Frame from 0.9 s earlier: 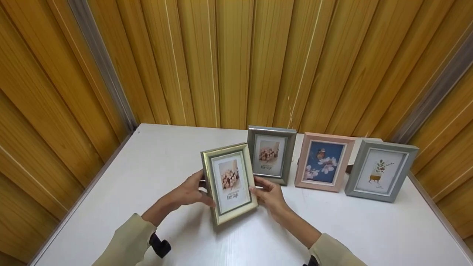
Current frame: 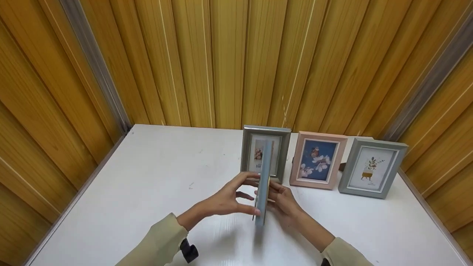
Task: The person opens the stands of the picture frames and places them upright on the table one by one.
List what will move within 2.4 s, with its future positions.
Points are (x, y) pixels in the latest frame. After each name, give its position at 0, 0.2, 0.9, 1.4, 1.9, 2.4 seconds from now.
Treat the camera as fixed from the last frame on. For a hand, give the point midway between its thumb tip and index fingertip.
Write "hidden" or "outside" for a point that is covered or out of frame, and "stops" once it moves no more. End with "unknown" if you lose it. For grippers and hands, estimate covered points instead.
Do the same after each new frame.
pale gold picture frame: (263, 183) (266, 183) (266, 179) (256, 177) (242, 171) hidden
left hand: (265, 195) (265, 196) (251, 188) (247, 182) (225, 174) unknown
right hand: (267, 188) (266, 189) (270, 186) (278, 182) (269, 180) unknown

